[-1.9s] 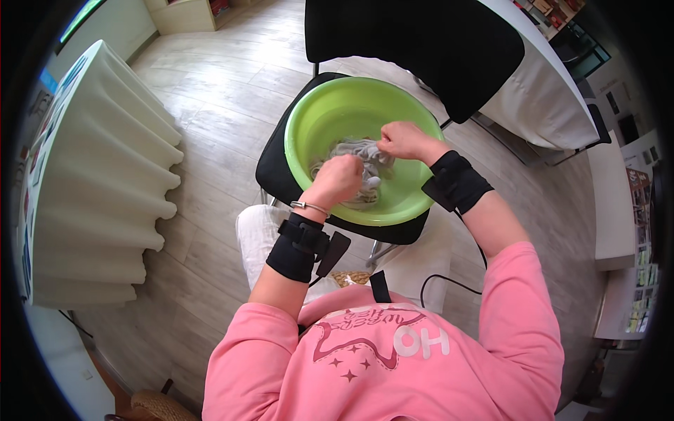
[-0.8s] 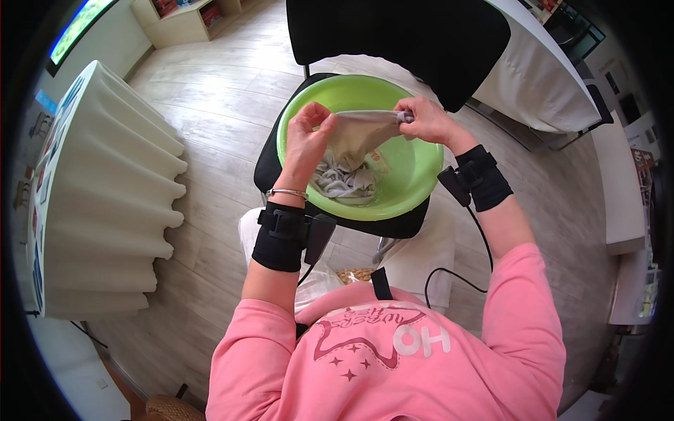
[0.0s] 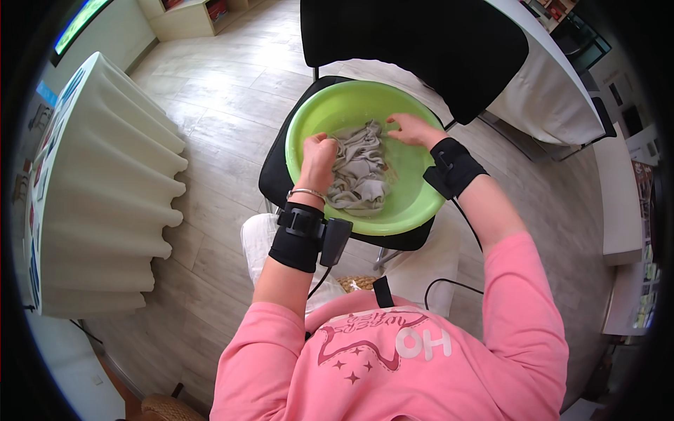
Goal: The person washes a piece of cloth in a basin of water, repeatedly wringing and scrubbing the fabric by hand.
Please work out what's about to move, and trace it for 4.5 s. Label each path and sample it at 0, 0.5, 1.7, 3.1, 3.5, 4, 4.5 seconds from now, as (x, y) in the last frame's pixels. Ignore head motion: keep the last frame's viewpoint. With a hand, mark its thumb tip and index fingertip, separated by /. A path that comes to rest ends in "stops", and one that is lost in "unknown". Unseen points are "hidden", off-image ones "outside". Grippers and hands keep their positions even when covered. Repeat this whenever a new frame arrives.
grey cloth: (358, 168) (362, 173) (372, 152) (372, 194) (372, 179) (365, 180) (376, 197)
left hand: (334, 143)/(329, 135) (330, 134)/(349, 131) (368, 171)/(364, 163) (338, 130)/(351, 130) (344, 135)/(347, 134) (330, 141)/(336, 142) (334, 131)/(352, 132)
right hand: (390, 135)/(390, 120) (337, 139)/(342, 138) (374, 91)/(380, 96) (339, 136)/(346, 142) (360, 122)/(365, 125) (342, 146)/(347, 140) (331, 137)/(343, 144)

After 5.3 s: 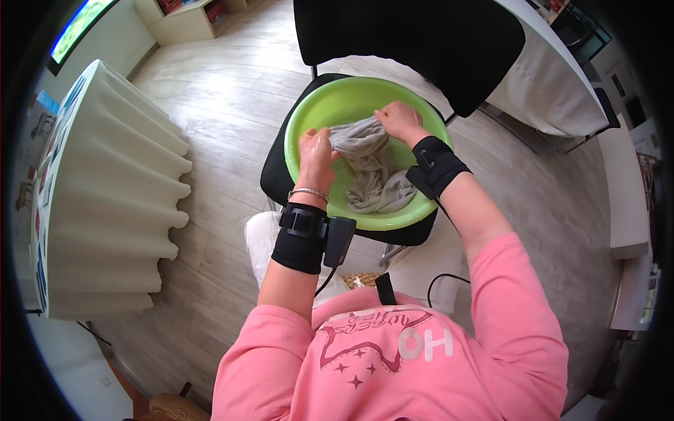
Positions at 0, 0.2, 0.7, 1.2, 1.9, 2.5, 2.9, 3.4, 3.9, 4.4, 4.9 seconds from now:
grey cloth: (371, 168) (367, 168) (369, 192) (372, 189) (365, 168) (372, 192) (372, 181) (367, 169) (369, 187) (371, 174) (369, 172)
left hand: (329, 127)/(324, 127) (336, 149)/(322, 135) (322, 131)/(342, 129) (334, 127)/(348, 126) (327, 136)/(333, 139) (335, 132)/(349, 131) (338, 136)/(350, 136) (328, 140)/(330, 142) (328, 124)/(343, 121) (335, 129)/(349, 130) (330, 137)/(333, 140)
right hand: (376, 114)/(381, 119) (369, 123)/(376, 115) (319, 143)/(338, 154) (341, 129)/(345, 135) (357, 139)/(362, 126) (333, 143)/(346, 149) (347, 129)/(354, 135) (366, 132)/(370, 116) (316, 136)/(334, 144) (343, 118)/(350, 121) (360, 141)/(365, 127)

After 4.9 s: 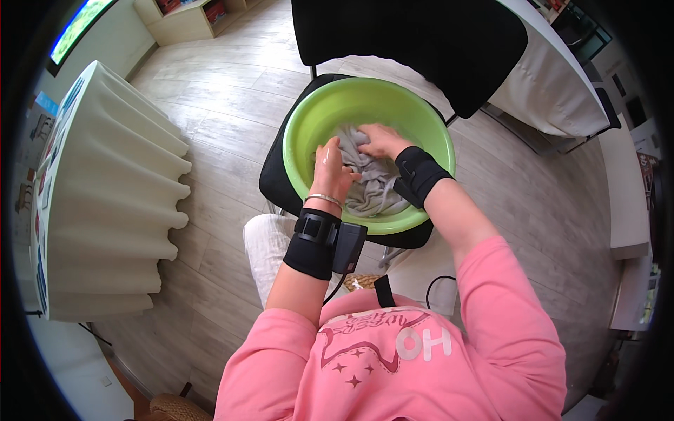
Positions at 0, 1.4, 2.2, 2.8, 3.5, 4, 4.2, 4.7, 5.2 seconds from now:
grey cloth: (370, 175) (369, 170) (370, 195) (376, 164) (374, 180) (383, 179) (372, 179) (379, 203) (382, 190)
left hand: (330, 139)/(333, 142) (334, 136)/(335, 135) (331, 132)/(348, 130) (348, 140)/(345, 134) (364, 161)/(374, 159) (368, 168)/(365, 155) (343, 145)/(353, 143) (360, 146)/(372, 150) (361, 146)/(375, 151)
right hand: (360, 143)/(366, 129) (370, 131)/(377, 122) (333, 138)/(338, 144) (383, 117)/(393, 127) (381, 170)/(383, 145) (393, 130)/(393, 152) (385, 143)/(385, 155) (357, 148)/(364, 154) (367, 139)/(375, 149)

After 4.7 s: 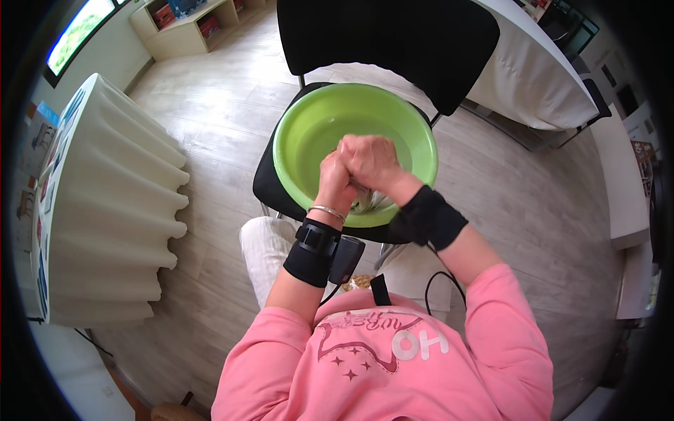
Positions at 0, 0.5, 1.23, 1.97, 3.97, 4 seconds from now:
grey cloth: (365, 198) (368, 186) (354, 201) (368, 176) (360, 178) (362, 178)
right hand: (340, 146)/(348, 152) (350, 138)/(359, 148) (341, 158)/(350, 165) (364, 133)/(369, 142) (357, 125)/(361, 144) (361, 127)/(369, 144)

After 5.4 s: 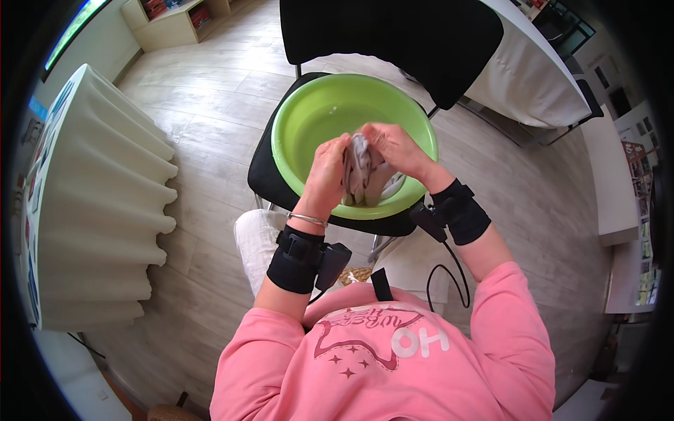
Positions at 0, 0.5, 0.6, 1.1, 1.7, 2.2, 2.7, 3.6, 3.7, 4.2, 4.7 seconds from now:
grey cloth: (364, 172) (363, 169) (357, 197) (374, 180) (357, 163) (378, 170) (358, 159) (374, 178) (374, 169) (374, 177) (359, 198)
left hand: (346, 138)/(359, 144) (340, 131)/(352, 140) (343, 132)/(355, 144) (357, 141)/(369, 147) (314, 128)/(317, 137) (381, 153)/(361, 114) (353, 112)/(361, 123) (351, 134)/(368, 137) (349, 130)/(368, 134) (351, 137)/(364, 143) (353, 144)/(364, 148)
right hand: (365, 125)/(371, 135) (367, 123)/(374, 143) (341, 141)/(356, 154) (355, 123)/(368, 138) (401, 159)/(395, 141) (380, 136)/(377, 132) (370, 164)/(366, 162) (346, 124)/(359, 136) (359, 115)/(371, 128) (351, 124)/(360, 132) (344, 137)/(357, 149)

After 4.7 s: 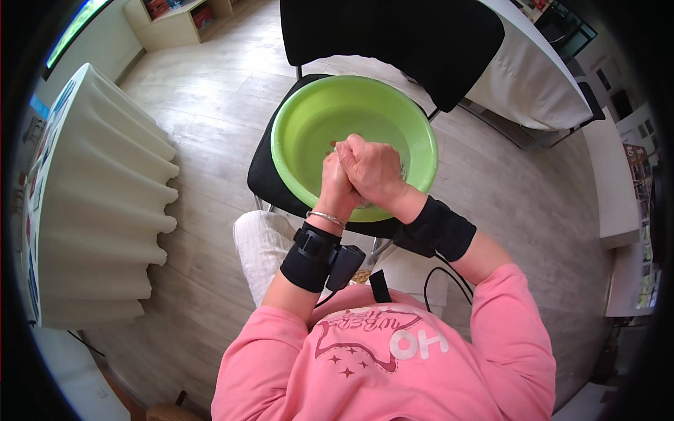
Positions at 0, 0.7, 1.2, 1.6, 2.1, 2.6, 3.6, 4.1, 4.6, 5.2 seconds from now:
grey cloth: (361, 200) (371, 199) (371, 181) (396, 176) (377, 181) (372, 193) (364, 200) (371, 180) (366, 171) (372, 184)
left hand: (355, 145)/(367, 150) (347, 134)/(361, 140) (353, 134)/(366, 139) (352, 142)/(361, 152) (359, 139)/(375, 146) (353, 132)/(365, 139) (344, 136)/(357, 138) (355, 135)/(369, 141) (346, 133)/(360, 135) (356, 136)/(369, 143)
right hand: (347, 138)/(360, 150) (348, 144)/(359, 153) (364, 126)/(375, 140) (342, 152)/(353, 161) (368, 126)/(376, 140) (347, 131)/(357, 139) (340, 135)/(348, 147) (352, 125)/(362, 137) (362, 124)/(372, 138) (353, 130)/(361, 143)

